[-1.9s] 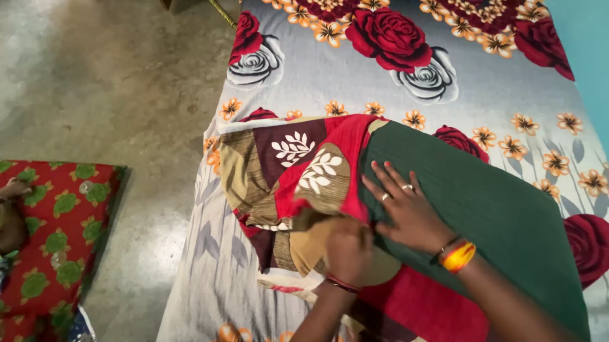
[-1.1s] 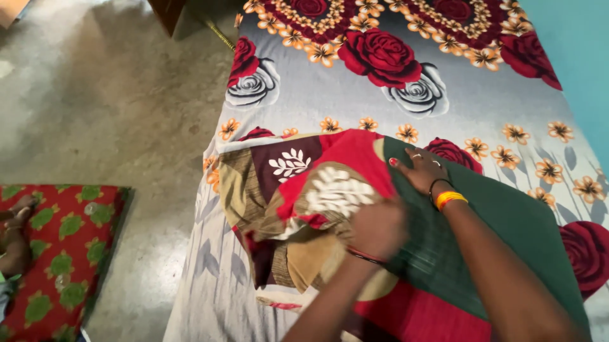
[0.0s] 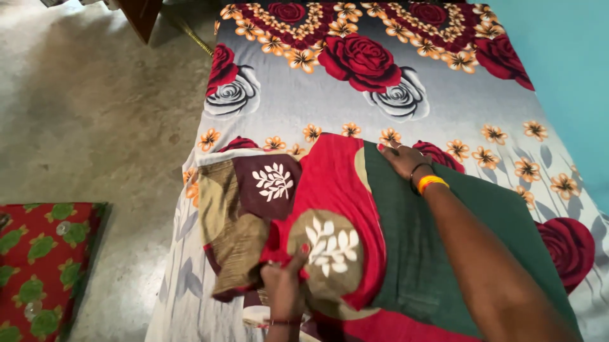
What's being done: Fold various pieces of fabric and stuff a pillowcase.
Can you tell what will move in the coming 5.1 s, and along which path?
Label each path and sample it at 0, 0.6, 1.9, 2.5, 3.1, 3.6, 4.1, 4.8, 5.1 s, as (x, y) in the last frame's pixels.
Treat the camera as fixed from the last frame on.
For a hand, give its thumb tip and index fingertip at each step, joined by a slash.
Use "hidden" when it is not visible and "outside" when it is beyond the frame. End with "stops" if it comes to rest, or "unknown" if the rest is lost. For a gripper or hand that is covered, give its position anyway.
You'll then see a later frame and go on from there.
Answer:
dark green pillow: (457, 237) (446, 234) (466, 237) (460, 238) (467, 231) (461, 227) (451, 221) (463, 218) (458, 223)
red and brown leaf-print pillowcase: (300, 214) (292, 206) (309, 194) (313, 198) (319, 196) (315, 192) (312, 162) (309, 165) (314, 166)
left hand: (304, 250)/(298, 250) (243, 207)/(237, 193) (401, 204)/(396, 164) (380, 236)/(378, 216) (411, 251)/(405, 242) (383, 268)/(351, 275) (347, 175)/(337, 180) (376, 238)/(371, 239) (364, 233)/(352, 231)
right hand: (380, 151)/(392, 141) (385, 158)/(414, 153) (400, 173)/(413, 143) (395, 175)/(411, 141) (398, 161)/(408, 136) (390, 178)/(406, 142) (369, 224)/(363, 190) (378, 205)/(382, 179) (364, 224)/(361, 182)

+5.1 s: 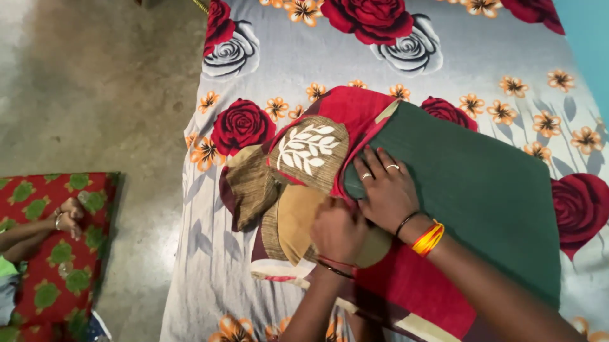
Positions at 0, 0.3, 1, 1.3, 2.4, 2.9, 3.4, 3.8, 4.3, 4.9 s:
dark green pillow: (457, 195) (452, 193) (462, 194) (471, 199) (458, 217) (453, 220) (441, 217) (559, 247) (455, 212) (466, 203)
red and brown leaf-print pillowcase: (309, 143) (308, 145) (323, 150) (321, 150) (322, 164) (315, 166) (307, 160) (326, 181) (311, 171) (313, 162)
left hand: (361, 208)/(349, 207) (349, 183)/(331, 182) (386, 216)/(381, 219) (406, 203)/(402, 203) (386, 182)/(368, 183) (409, 114)/(397, 98) (405, 98)/(405, 98) (560, 190)/(562, 182) (388, 189)/(370, 151) (429, 181)/(428, 169)
right hand: (362, 199)/(357, 157) (358, 193)/(358, 158) (400, 210)/(405, 184) (405, 194)/(408, 188) (400, 130)/(424, 116) (412, 169)/(421, 137) (394, 161)/(421, 125) (419, 155)/(429, 154) (399, 143)/(406, 129) (375, 235)/(381, 208)

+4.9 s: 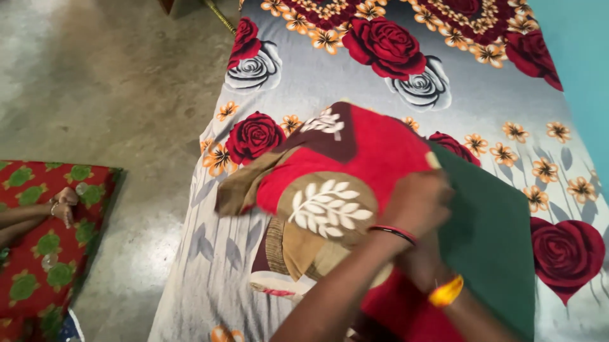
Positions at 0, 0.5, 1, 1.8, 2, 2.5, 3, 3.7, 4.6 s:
dark green pillow: (471, 228) (456, 217) (463, 212) (414, 229) (409, 246) (411, 252) (399, 238) (385, 258) (390, 246)
red and brown leaf-print pillowcase: (333, 171) (345, 146) (344, 140) (319, 157) (336, 148) (369, 139) (337, 121) (338, 140) (370, 137)
left hand: (442, 202)/(442, 190) (367, 213)/(357, 191) (361, 208)/(357, 207) (265, 155)/(268, 150) (297, 117)/(288, 86) (384, 185)/(367, 146) (386, 107)/(386, 101) (397, 171)/(403, 161) (330, 173)/(333, 154)
right hand: (380, 249)/(388, 225) (362, 217)/(373, 204) (389, 190)/(395, 172) (412, 153)/(426, 153) (431, 168)/(453, 178) (437, 177)/(440, 183) (411, 224)/(402, 149) (407, 211)/(401, 167) (305, 225)/(345, 157)

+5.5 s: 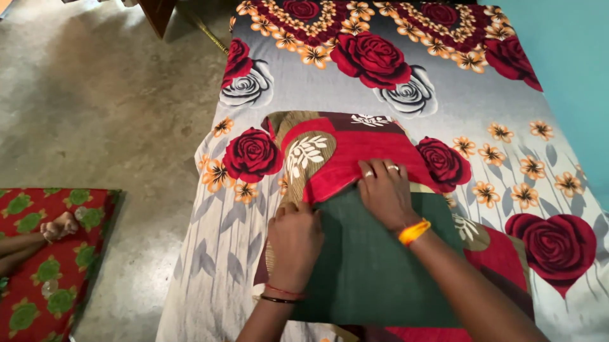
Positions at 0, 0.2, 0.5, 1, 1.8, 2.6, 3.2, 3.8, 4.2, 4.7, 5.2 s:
dark green pillow: (371, 256) (378, 254) (370, 290) (379, 280) (398, 250) (386, 254) (396, 249) (367, 273) (362, 249) (359, 191) (362, 184)
red and brown leaf-print pillowcase: (347, 152) (341, 154) (361, 171) (353, 174) (352, 143) (359, 147) (369, 144) (364, 170) (370, 163) (316, 118) (303, 120)
left hand: (318, 212)/(304, 213) (357, 235)/(350, 219) (376, 245)/(368, 243) (334, 227)/(322, 226) (420, 147)/(424, 138) (435, 177)/(444, 164) (422, 193)/(424, 171) (303, 210)/(297, 198) (288, 178)/(286, 184) (308, 166)/(299, 171) (295, 186)/(291, 192)
right hand: (357, 182)/(361, 162) (375, 171)/(373, 168) (378, 246)/(377, 239) (406, 244)/(409, 194) (450, 165)/(445, 163) (460, 163)/(450, 174) (454, 191)/(473, 208) (419, 245)/(433, 237) (329, 271)/(312, 241) (354, 217)/(346, 182) (332, 210)/(314, 184)

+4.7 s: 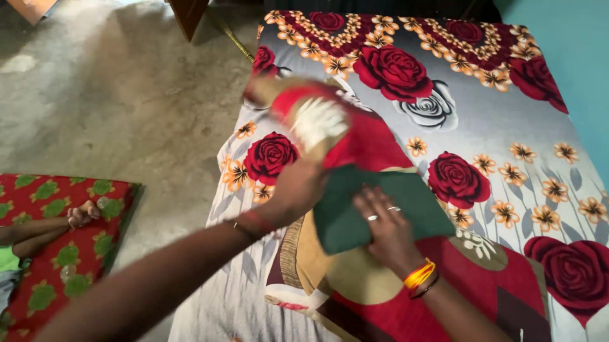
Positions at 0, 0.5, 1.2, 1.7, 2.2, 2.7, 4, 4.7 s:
dark green pillow: (376, 204) (379, 197) (378, 205) (358, 212) (377, 222) (339, 237) (349, 245) (367, 211)
red and brown leaf-print pillowcase: (338, 128) (325, 129) (322, 144) (318, 142) (318, 150) (316, 155) (351, 162) (359, 147)
left hand: (327, 175)/(317, 179) (312, 193)/(307, 199) (292, 239)/(289, 233) (362, 257)/(379, 230) (363, 242)/(382, 206) (359, 260)/(386, 222) (289, 204)/(272, 175) (306, 175)/(305, 190)
right hand: (369, 230)/(363, 194) (346, 221)/(331, 193) (335, 238)/(325, 203) (382, 176)/(382, 169) (423, 195)/(422, 190) (396, 182)/(394, 164) (433, 228)/(433, 213) (361, 220)/(346, 182)

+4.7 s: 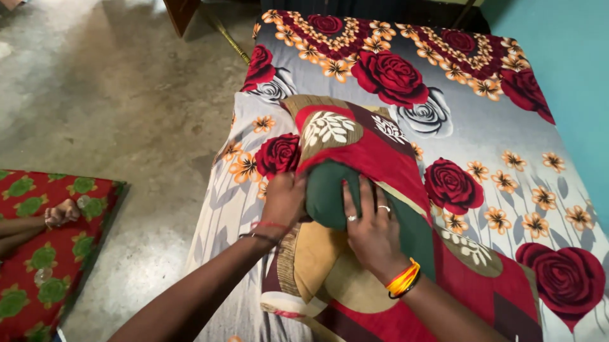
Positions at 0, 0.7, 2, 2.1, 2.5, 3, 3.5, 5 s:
dark green pillow: (366, 209) (385, 218) (382, 272) (385, 272) (394, 277) (359, 266) (369, 251) (370, 216)
red and brown leaf-print pillowcase: (357, 147) (358, 155) (347, 188) (352, 191) (354, 194) (344, 183) (342, 171) (355, 162)
left hand: (305, 175)/(304, 189) (300, 232)/(291, 235) (375, 268)/(376, 260) (378, 264)/(376, 256) (388, 291)/(380, 268) (415, 278)/(431, 258) (361, 243)/(378, 229) (361, 218)/(374, 194)
right hand: (360, 218)/(347, 181) (352, 229)/(343, 195) (374, 224)/(379, 203) (383, 226)/(389, 204) (421, 244)/(424, 237) (435, 215)/(435, 217) (418, 239)/(419, 239) (440, 230)/(419, 235)

